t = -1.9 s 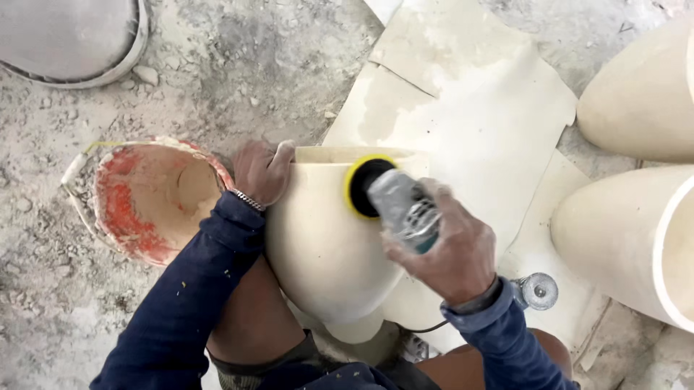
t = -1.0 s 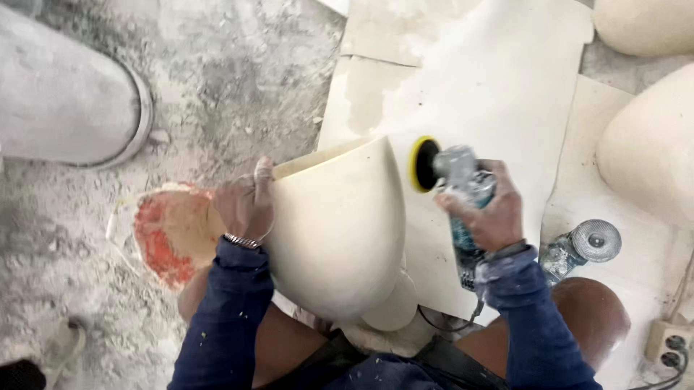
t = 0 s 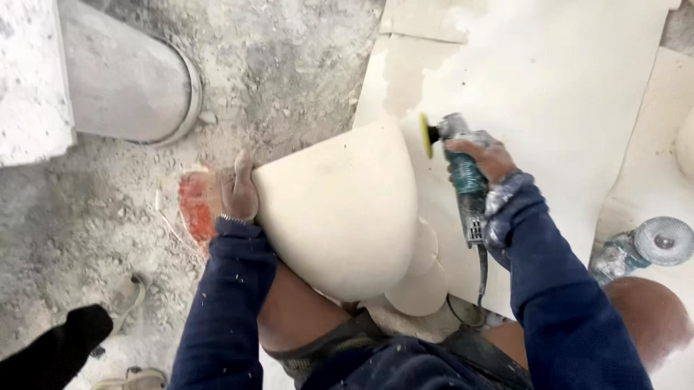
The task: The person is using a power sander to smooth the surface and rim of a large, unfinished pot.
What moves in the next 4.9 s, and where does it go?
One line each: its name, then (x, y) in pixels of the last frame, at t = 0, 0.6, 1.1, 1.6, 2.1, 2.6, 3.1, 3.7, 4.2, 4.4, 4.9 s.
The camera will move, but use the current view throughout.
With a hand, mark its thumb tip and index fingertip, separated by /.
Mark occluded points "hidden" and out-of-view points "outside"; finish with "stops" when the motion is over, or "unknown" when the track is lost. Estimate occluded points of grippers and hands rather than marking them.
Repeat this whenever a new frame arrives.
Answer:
cream egg-shaped pot: (338, 211) (349, 204) (349, 204) (349, 204) (362, 217) (351, 212) (338, 220) (353, 238) (402, 218) (392, 208) (350, 198)
teal power sander with yellow pad: (464, 171) (531, 214) (536, 221) (520, 201) (540, 194) (547, 194) (557, 201) stops
left hand: (241, 158)/(256, 174) (414, 294)/(429, 267) (507, 313)/(484, 271) (508, 268)/(483, 244) (404, 182)/(343, 159) (364, 140)/(334, 164) (322, 147)/(297, 167) (365, 301)/(357, 310) (381, 334)/(357, 310) (437, 330)/(398, 298) (373, 206)/(362, 182)
right hand: (440, 147)/(450, 140) (520, 178)/(545, 176) (529, 181)/(556, 187) (507, 190)/(503, 192) (524, 195)/(520, 195) (518, 204)/(558, 215) (344, 208)/(356, 165) (419, 144)/(412, 127) (452, 218)/(456, 187) (453, 241)/(461, 208) (420, 175)/(429, 140)

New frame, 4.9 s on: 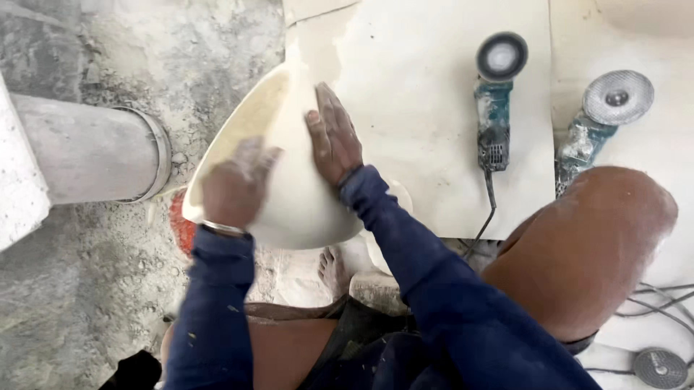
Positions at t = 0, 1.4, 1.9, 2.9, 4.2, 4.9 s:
cream egg-shaped pot: (284, 168) (297, 205) (336, 161) (322, 168) (324, 181) (332, 132)
left hand: (277, 158)/(267, 142) (368, 231)/(339, 213) (272, 156)/(272, 185) (239, 176)/(251, 205) (321, 145)/(305, 179) (228, 127)/(248, 159)
right hand: (312, 116)/(318, 85) (388, 161)/(377, 162) (341, 183)/(368, 148) (333, 228)/(354, 183) (397, 165)/(385, 158) (400, 159)/(423, 156)

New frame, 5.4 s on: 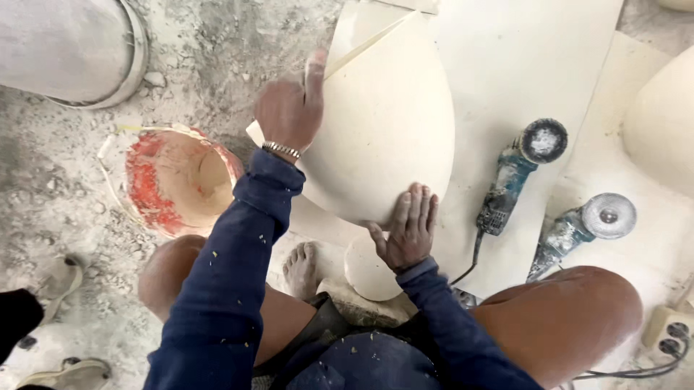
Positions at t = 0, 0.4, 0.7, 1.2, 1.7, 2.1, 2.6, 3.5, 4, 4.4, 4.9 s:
cream egg-shaped pot: (371, 121) (376, 111) (380, 117) (373, 131) (363, 131) (363, 131) (363, 131) (363, 131) (377, 122) (381, 120) (389, 113)
teal power sander with yellow pad: (514, 175) (514, 175) (514, 175) (516, 171) (527, 161) (552, 257) (563, 263) (546, 183) (441, 213) (490, 185) (436, 215)
left hand: (319, 58)/(302, 108) (347, 35)/(332, 64) (359, 40)/(350, 66) (354, 45)/(325, 75) (372, 144)/(334, 114) (485, 363)/(498, 289) (454, 361)/(462, 301) (311, 135)/(291, 94) (334, 68)/(292, 93) (331, 51)/(297, 80) (297, 41)/(291, 79)
right hand: (365, 223)/(405, 195) (316, 213)/(333, 163) (315, 215)/(316, 168) (490, 211)/(483, 209) (499, 187)/(523, 202) (522, 292)/(531, 249) (607, 333)/(555, 274) (506, 194)/(567, 179) (391, 239)/(427, 217) (430, 202)/(479, 175) (395, 231)/(418, 194)

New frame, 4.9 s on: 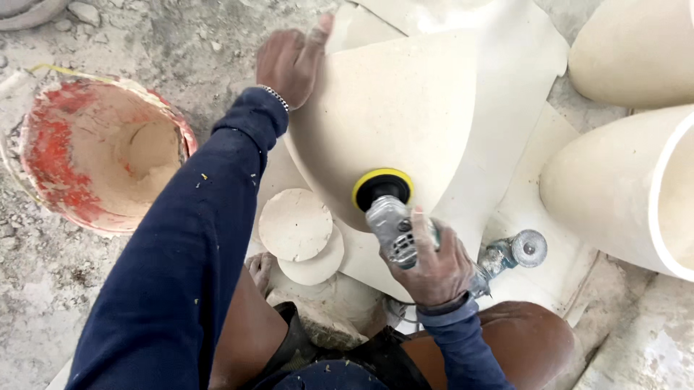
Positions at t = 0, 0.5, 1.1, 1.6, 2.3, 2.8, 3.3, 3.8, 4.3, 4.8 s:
teal power sander with yellow pad: (399, 230) (402, 217) (396, 215) (404, 210) (456, 181) (460, 174) (445, 169) (441, 181) (464, 160) (537, 157)
left hand: (323, 24)/(299, 62) (335, 31)/(318, 61) (322, 43)/(299, 63) (326, 47)/(308, 71) (321, 69)/(304, 87) (324, 71)/(305, 94) (314, 78)/(297, 97) (330, 84)/(319, 103) (328, 84)/(316, 103) (298, 81)/(284, 94)
right hand: (382, 245)/(419, 212) (394, 223)/(426, 201) (380, 227)/(417, 193) (388, 222)/(429, 185) (430, 186)/(489, 159) (426, 183)/(495, 150) (419, 182)/(479, 146) (422, 197)/(479, 155) (431, 176)/(500, 129) (533, 124)/(567, 114)

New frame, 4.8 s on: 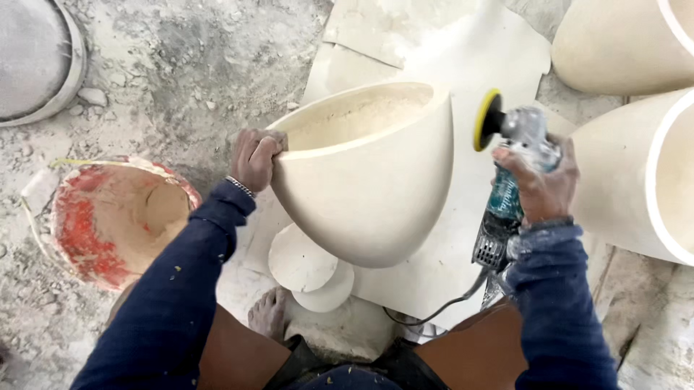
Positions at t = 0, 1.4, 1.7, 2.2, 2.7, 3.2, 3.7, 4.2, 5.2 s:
cream egg-shaped pot: (363, 173) (351, 177) (352, 176) (348, 176) (342, 181) (347, 176) (347, 166) (347, 166) (351, 139)
teal power sander with yellow pad: (512, 179) (467, 179) (385, 229) (441, 172) (479, 147) (515, 223) (530, 237) (519, 245) (460, 224)
left hand: (278, 144)/(267, 157) (272, 147)/(260, 168) (273, 148)/(259, 168) (277, 139)/(271, 161) (255, 151)/(246, 170) (401, 216)/(417, 160) (363, 232)/(401, 225) (358, 302)/(363, 292) (350, 53)/(299, 77)
right hand: (501, 149)/(534, 134) (433, 189)/(479, 156) (372, 243)/(394, 201) (400, 195)/(459, 141) (449, 131)/(483, 107) (512, 192)/(536, 187) (530, 210)/(554, 204) (520, 217)/(547, 211) (437, 219)/(473, 202)

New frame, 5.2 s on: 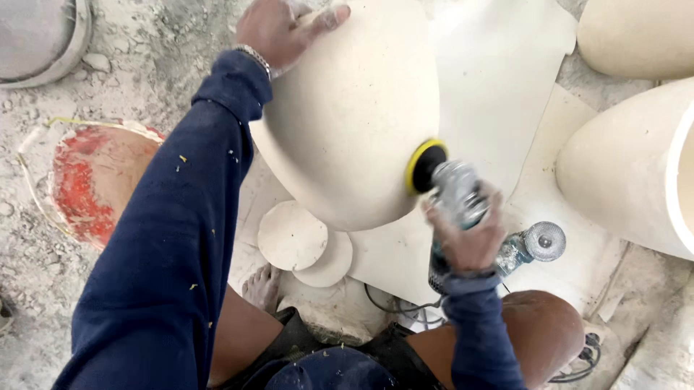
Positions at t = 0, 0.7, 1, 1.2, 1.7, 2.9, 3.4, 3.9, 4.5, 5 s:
cream egg-shaped pot: (349, 114) (367, 120) (364, 116) (358, 120) (359, 126) (354, 105) (372, 128) (379, 116) (392, 125) (370, 155)
teal power sander with yellow pad: (455, 206) (475, 187) (442, 206) (481, 178) (477, 182) (463, 199) (462, 207) (474, 203) (489, 186) (512, 263)
left hand: (344, 14)/(292, 41) (396, 22)/(332, 38) (384, 16)/(320, 25) (371, 19)/(309, 34) (369, 36)/(309, 45) (344, 0)/(308, 37) (405, 27)/(342, 35) (421, 7)/(370, 25) (452, 12)/(397, 44) (413, 103)/(354, 110)
right hand: (432, 199)/(472, 183) (448, 187)/(490, 168) (421, 210)/(466, 185) (453, 175)/(499, 158) (446, 180)/(491, 162) (439, 198)/(476, 187) (428, 213)/(486, 192) (442, 197)/(500, 183) (456, 186)/(510, 175) (537, 237)/(570, 232)

